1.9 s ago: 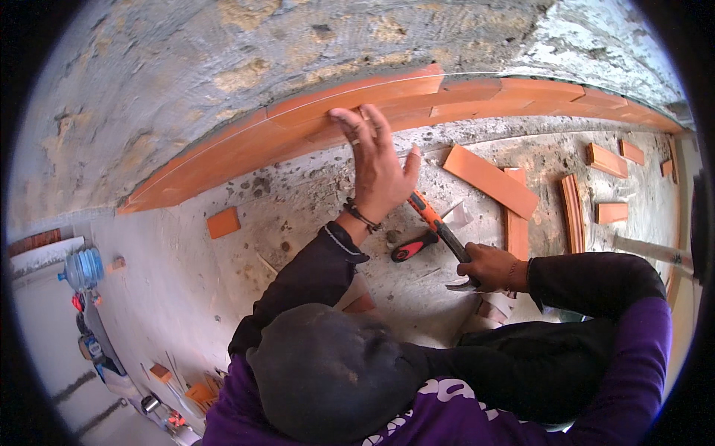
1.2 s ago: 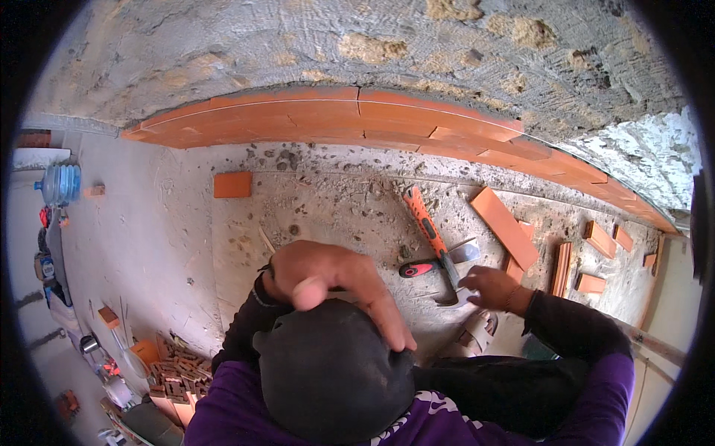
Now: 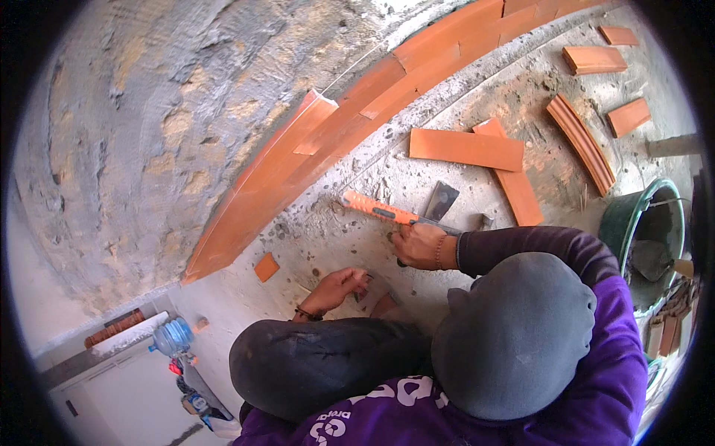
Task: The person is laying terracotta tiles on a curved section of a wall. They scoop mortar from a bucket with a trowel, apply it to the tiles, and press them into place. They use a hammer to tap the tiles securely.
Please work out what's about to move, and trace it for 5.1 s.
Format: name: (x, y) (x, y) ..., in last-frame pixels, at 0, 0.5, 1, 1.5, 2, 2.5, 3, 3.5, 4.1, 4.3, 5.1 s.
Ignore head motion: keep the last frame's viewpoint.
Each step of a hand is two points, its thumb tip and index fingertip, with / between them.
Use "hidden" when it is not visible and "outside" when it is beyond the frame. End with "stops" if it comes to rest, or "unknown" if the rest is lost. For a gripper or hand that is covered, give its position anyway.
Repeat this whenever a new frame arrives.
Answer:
putty knife with red and black handle: (435, 212) (408, 241) (401, 122) (378, 122) (361, 120) (411, 120) (404, 117) (400, 112) (530, 145) (653, 250) (575, 341)
left hand: (359, 274)/(366, 275) (341, 224)/(353, 210) (392, 275)/(390, 264) (393, 276)/(390, 263) (393, 275)/(389, 263) (391, 272)/(388, 261) (386, 266)/(383, 256) (390, 267)/(386, 257) (377, 248)/(379, 235) (381, 227)/(388, 210) (486, 216)/(493, 204)
right hand: (406, 254)/(408, 248) (420, 252)/(411, 227) (425, 151)/(429, 129) (388, 143)/(383, 145) (366, 143)/(366, 151) (426, 137)/(408, 129) (424, 140)/(410, 137) (417, 130)/(405, 130) (546, 181)/(527, 150) (637, 290)/(654, 254) (563, 351)/(580, 342)

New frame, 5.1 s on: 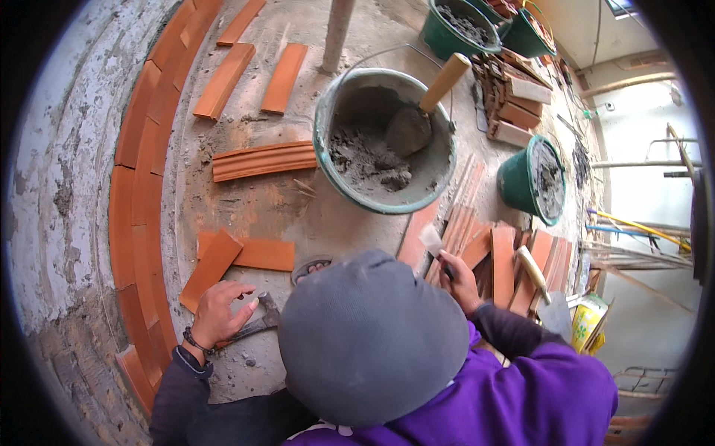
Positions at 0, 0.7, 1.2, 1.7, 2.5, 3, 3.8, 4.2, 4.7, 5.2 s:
putty knife with red and black handle: (438, 252) (409, 231) (402, 227) (372, 235) stops
long terracotta tile with ribbed back: (211, 269) (217, 259) (220, 262) (236, 212) (315, 175) stops
mortar-covered trowel with wooden handle: (422, 114) (422, 114) (422, 114) (422, 114) (464, 124) (419, 110) (407, 171) (431, 150) (396, 166) (411, 162)
left hand: (254, 303)/(250, 290) (218, 283)/(203, 265) (231, 272)/(203, 250) (184, 196)/(244, 172) (280, 150)/(325, 146) (285, 151)/(329, 150) (285, 153)/(329, 146) (282, 155)/(326, 148) (285, 151)/(326, 147) (282, 149)/(325, 142)
right hand: (443, 264)/(444, 245) (422, 251)/(426, 261) (401, 235)/(413, 243) (443, 148)/(439, 138) (501, 128)/(507, 126) (445, 134)/(454, 135) (436, 160)/(456, 154) (441, 134)/(449, 128) (430, 150)/(451, 164) (445, 162)/(461, 161)

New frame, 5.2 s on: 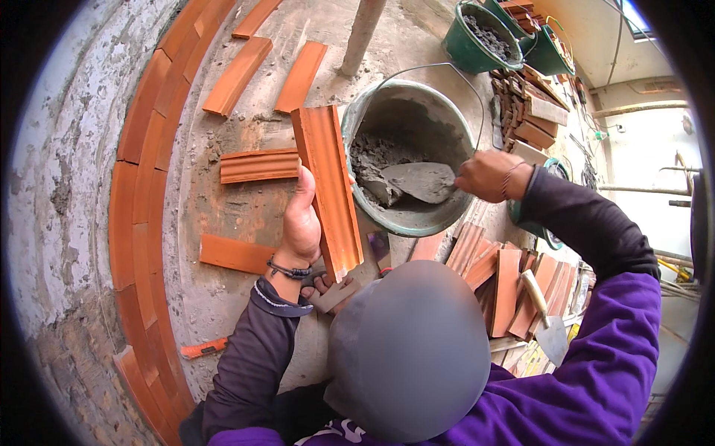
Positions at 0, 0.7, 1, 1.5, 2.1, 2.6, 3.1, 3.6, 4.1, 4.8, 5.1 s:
long terracotta tile with ribbed back: (328, 192) (328, 189) (326, 192) (327, 191) (327, 191) (317, 190) (316, 162) (301, 160) (265, 162) (266, 184) (271, 177)
mortar-covered trowel with wooden handle: (425, 182) (395, 162) (413, 186) (414, 170) (422, 175) (416, 197) (423, 145) (402, 112) (361, 188) (359, 77) (352, 80)
left hand: (295, 164)/(340, 157) (295, 165)/(339, 158) (294, 167)/(336, 158) (297, 166)/(340, 159) (295, 169)/(337, 161) (281, 169)/(326, 159) (271, 160)/(316, 129) (247, 160)/(295, 121) (208, 152)/(265, 108) (211, 142)/(274, 121) (215, 138)/(281, 118)
right hand: (459, 184)/(475, 184) (426, 153)/(426, 151) (452, 171)/(478, 168) (461, 172)/(471, 168) (458, 188)/(467, 186) (458, 204)/(469, 206) (478, 245)/(468, 216) (480, 232)/(467, 208) (461, 230)/(462, 250) (465, 103)/(487, 91) (454, 97)/(457, 93)

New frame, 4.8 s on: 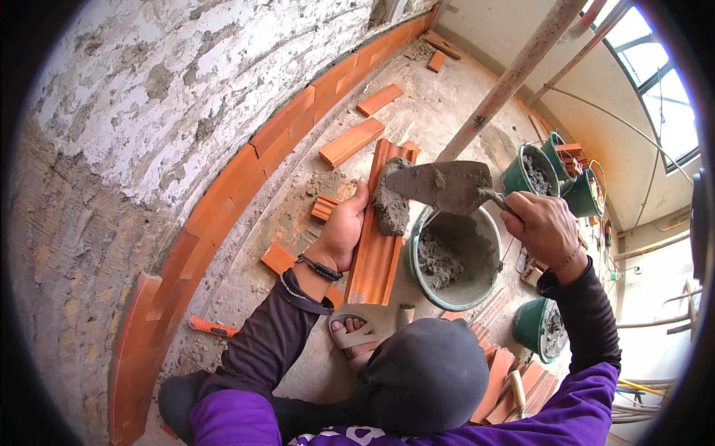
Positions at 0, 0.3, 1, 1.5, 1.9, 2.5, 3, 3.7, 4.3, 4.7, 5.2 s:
long terracotta tile with ribbed back: (381, 223) (381, 222) (379, 220) (376, 211) (370, 203) (352, 194) (349, 188) (345, 191) (336, 204) (336, 201) (340, 192)
mortar-covered trowel with wooden handle: (452, 186) (446, 186) (447, 185) (433, 229) (429, 232) (410, 254) (412, 230) (461, 241) (453, 275) (454, 280) (443, 243)
left hand: (361, 181)/(402, 190) (360, 180)/(402, 191) (364, 179)/(400, 186) (357, 172)/(394, 177) (344, 165)/(382, 169) (316, 165)/(357, 162) (315, 166)/(345, 154) (298, 169)/(331, 156) (300, 177)/(331, 166) stops
right hand: (504, 217)/(518, 213) (500, 213)/(502, 213) (508, 213)/(514, 214) (495, 244)/(504, 261) (485, 251)/(491, 273) (465, 273)/(472, 290) (468, 254)/(475, 261) (505, 278)/(509, 289) (481, 287)/(488, 289) (498, 297)/(504, 303) (465, 312)/(469, 290)

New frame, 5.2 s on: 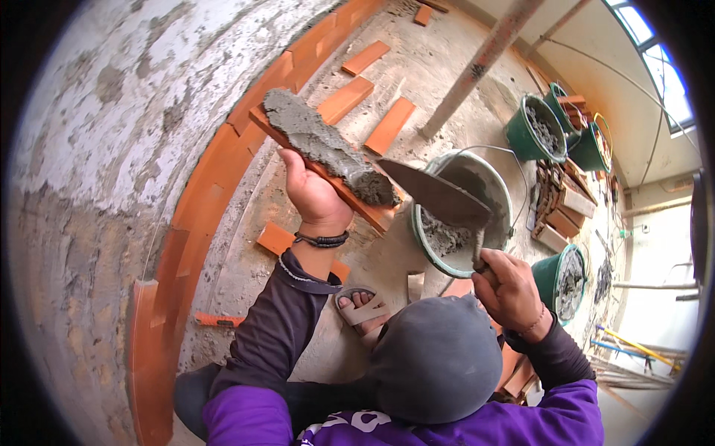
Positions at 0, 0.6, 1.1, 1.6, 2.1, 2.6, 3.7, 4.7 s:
long terracotta tile with ribbed back: (325, 157) (323, 150) (344, 156) (353, 160) (362, 168) (359, 169) (342, 191) (374, 198)
mortar-covered trowel with wooden handle: (447, 203) (425, 231) (422, 203) (421, 190) (403, 147) (447, 137) (458, 230) (443, 173)
left hand: (276, 149)/(309, 124) (274, 133)/(313, 114) (298, 121)/(344, 111) (312, 122)/(358, 113) (323, 126)/(361, 118) (320, 129)/(358, 124) (315, 154)/(355, 156) (349, 149)/(387, 153)
right hand: (477, 279)/(481, 255) (499, 262)/(501, 262) (498, 201)/(516, 196) (497, 183)/(520, 183) (474, 170)/(486, 183) (501, 167)/(513, 177) (481, 245)/(493, 247) (469, 229)/(473, 210)

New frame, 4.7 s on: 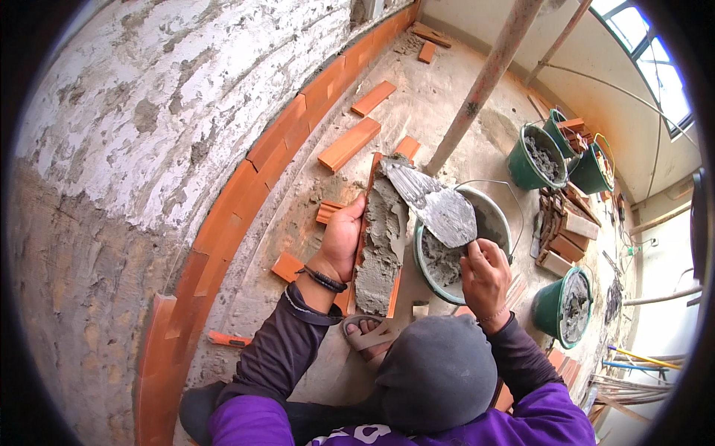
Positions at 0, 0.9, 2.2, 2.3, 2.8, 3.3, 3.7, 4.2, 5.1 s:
long terracotta tile with ribbed back: (381, 234) (379, 220) (324, 190) (320, 192) (324, 197) (336, 211) (334, 228) (287, 270) (219, 270)
mortar-covered trowel with wooden handle: (441, 211) (436, 201) (401, 257) (395, 254) (472, 257) (471, 266) (504, 267) hidden hidden
left hand: (360, 191)/(393, 195) (356, 183)/(392, 189) (282, 175)/(311, 157) (278, 179)/(305, 159) (287, 182)/(311, 165) (318, 180)/(355, 184) (298, 198)/(336, 197) (233, 247)/(265, 234) (201, 322)/(199, 295)
right hand: (469, 262)/(472, 244) (492, 229)/(487, 252) (463, 281)/(468, 295) (455, 283)/(460, 294) (520, 289)/(518, 285) (505, 269)/(505, 265) (385, 191)/(361, 194) (304, 209)/(272, 207) (233, 249)/(219, 233)

